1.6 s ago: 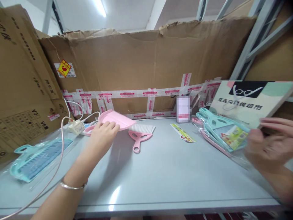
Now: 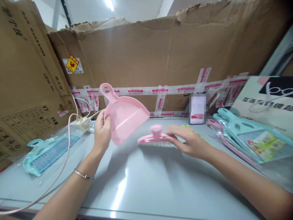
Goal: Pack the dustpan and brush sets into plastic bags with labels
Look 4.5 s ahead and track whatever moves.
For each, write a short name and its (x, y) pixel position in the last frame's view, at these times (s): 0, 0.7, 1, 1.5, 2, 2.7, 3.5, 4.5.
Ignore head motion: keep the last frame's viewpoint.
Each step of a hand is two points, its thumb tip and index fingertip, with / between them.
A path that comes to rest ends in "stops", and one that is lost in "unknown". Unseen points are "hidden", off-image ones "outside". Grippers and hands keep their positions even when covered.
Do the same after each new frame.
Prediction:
pink dustpan: (125, 116) (158, 161) (155, 158) (160, 159) (162, 164) (157, 158) (153, 152) (150, 136)
pink brush with white bristles: (157, 138) (158, 143) (157, 147) (162, 154) (163, 157) (158, 152) (153, 146) (148, 129)
green and yellow paper label: (192, 130) (192, 130) (192, 130) (192, 130) (192, 130) (192, 130) (193, 140) (166, 139)
left hand: (110, 116)/(111, 109) (146, 135)/(150, 131) (147, 137)/(150, 131) (151, 140)/(155, 133) (152, 143)/(156, 137) (148, 138)/(152, 135) (144, 135)/(147, 131) (143, 130)/(139, 122)
right hand: (165, 138)/(161, 141) (167, 130)/(167, 130) (164, 134)/(164, 135) (162, 132)/(159, 136) (159, 134)/(158, 138) (176, 127)/(178, 129) (190, 137)/(193, 127) (163, 130)/(168, 131)

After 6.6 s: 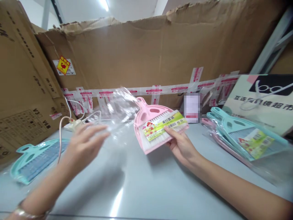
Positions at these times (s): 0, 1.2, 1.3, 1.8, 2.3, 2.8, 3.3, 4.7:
pink dustpan: (156, 125) (163, 161) (164, 164) (155, 152) (141, 151) (140, 153) (139, 150) (141, 141)
pink brush with white bristles: (153, 120) (157, 149) (158, 151) (152, 142) (139, 142) (138, 143) (138, 142) (140, 135)
green and yellow paper label: (163, 125) (167, 160) (167, 163) (159, 152) (141, 150) (137, 149) (139, 146) (141, 142)
clear plastic bag: (120, 113) (136, 134) (134, 133) (137, 128) (132, 133) (136, 144) (137, 144) (141, 143)
left hand: (102, 139)/(107, 137) (129, 165)/(137, 147) (128, 168)/(136, 148) (113, 144)/(111, 130) (129, 154)/(130, 146) (128, 149)/(130, 147) (127, 145)/(131, 150) (129, 150)/(121, 161)

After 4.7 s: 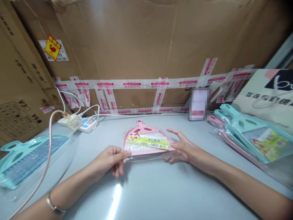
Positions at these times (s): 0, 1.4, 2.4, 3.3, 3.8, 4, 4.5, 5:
pink dustpan: (146, 141) (145, 129) (155, 141) (155, 144) (135, 146) (108, 139) (116, 130) (125, 133)
pink brush with white bristles: (145, 134) (144, 124) (156, 136) (155, 138) (153, 118) (144, 132) (147, 146) (147, 146)
green and yellow paper label: (147, 142) (148, 140) (166, 136) (179, 138) (193, 140) stops
clear plastic bag: (146, 143) (144, 132) (116, 100) (48, 128) stops
clear plastic bag: (266, 147) (266, 147) (266, 147) (266, 147) (266, 147) (266, 147) (266, 147) (274, 153)
left hand: (133, 151)/(124, 163) (132, 150)/(133, 151) (84, 116)/(82, 126) (133, 134)/(128, 128) (111, 142)/(105, 130) (100, 146)/(95, 140) (102, 152)/(115, 135) (108, 150)/(117, 139)
right hand: (169, 146)/(167, 131) (172, 140)/(172, 121) (174, 133)/(173, 131) unknown

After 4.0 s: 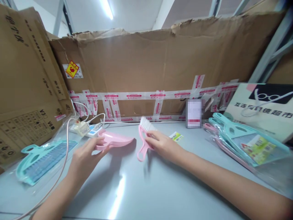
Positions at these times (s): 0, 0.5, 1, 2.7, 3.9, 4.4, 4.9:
pink dustpan: (115, 141) (121, 135) (130, 137) stops
pink brush with white bristles: (145, 136) (147, 148) stops
teal dustpan: (248, 140) (248, 140) (248, 142) (154, 131) (122, 131) (122, 131) (124, 133)
teal brush with blue bristles: (244, 136) (244, 136) (244, 137) (153, 128) (156, 137) stops
clear plastic bag: (256, 151) (256, 151) (260, 157) (77, 111) (81, 112) stops
teal dustpan: hidden hidden hidden (253, 145) (253, 145) (213, 140) (175, 135)
teal brush with blue bristles: hidden hidden hidden (245, 139) (245, 139) (207, 135) (170, 130)
green and yellow paper label: hidden hidden hidden (252, 144) (252, 144) (212, 138) (174, 133)
clear plastic bag: hidden hidden hidden (262, 153) (262, 153) (219, 147) (180, 141)
left hand: (109, 146)/(105, 142) (109, 153)/(120, 139) (116, 150)/(123, 141) (112, 119)/(102, 106) (109, 138)/(117, 132) (112, 133)/(118, 126) (134, 131)/(134, 124)
right hand: (151, 143)/(146, 143) (194, 134)/(192, 132) (213, 129)/(223, 136) (165, 133)/(167, 133) (174, 134)/(170, 132) unknown

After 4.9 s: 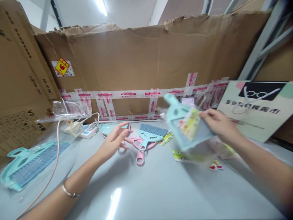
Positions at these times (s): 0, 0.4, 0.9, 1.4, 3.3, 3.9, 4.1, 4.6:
teal dustpan: (168, 133) (137, 129) (145, 127) hidden (118, 128) (108, 127) stops
teal brush with blue bristles: (163, 128) (134, 125) (143, 125) hidden (150, 133) stops
green and yellow paper label: (168, 131) (137, 127) (153, 127) hidden (195, 139) stops
clear plastic bag: (172, 139) (141, 135) (136, 113) (69, 112) (72, 121) stops
pink dustpan: (224, 149) (224, 149) (224, 149) (224, 149) (225, 142) (194, 123) (150, 133) (132, 128)
pink brush with white bristles: hidden (221, 137) (221, 137) hidden (220, 137) (192, 117) (147, 127) (130, 124)
green and yellow paper label: hidden (230, 143) (230, 143) (230, 143) (229, 148) (198, 131) (156, 140) (156, 130)
clear plastic bag: hidden (238, 145) (238, 145) (238, 145) (235, 148) (198, 130) (154, 141) (136, 134)
left hand: (127, 130)/(128, 123) (127, 131)/(122, 129) (121, 122)/(113, 129) (84, 114)/(50, 99) (108, 130)/(116, 122) (114, 123)/(117, 116) (129, 128)/(122, 115) (125, 127)/(117, 129)

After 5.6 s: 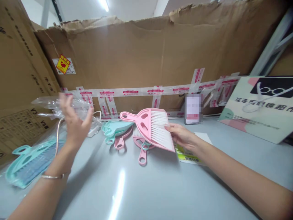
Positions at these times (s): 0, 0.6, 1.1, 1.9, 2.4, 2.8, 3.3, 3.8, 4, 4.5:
pink dustpan: (153, 128) (142, 135) (126, 124) (128, 151) (142, 157) (145, 158) (147, 157) (149, 158) (150, 159) (155, 167)
pink brush with white bristles: (151, 125) (142, 132) (174, 118) (172, 130) (154, 148) (148, 152) (146, 154) (148, 152) (149, 153) (154, 160)
left hand: (95, 111)/(92, 103) (129, 133)/(125, 121) (103, 118)/(98, 105) (120, 124)/(123, 115) (141, 124)/(145, 120) (143, 128)/(147, 122) (147, 138)/(150, 130) (144, 137)/(145, 125) (144, 139)/(147, 128) (148, 144)/(151, 146)
right hand: (161, 128)/(158, 126) (163, 124)/(164, 114) (171, 117)/(170, 116) (183, 121)/(184, 124) (159, 138)/(155, 124) (156, 138)/(152, 130) (154, 141)/(151, 139) (155, 136)/(156, 136) (153, 137)/(153, 132) (151, 135)/(147, 136)

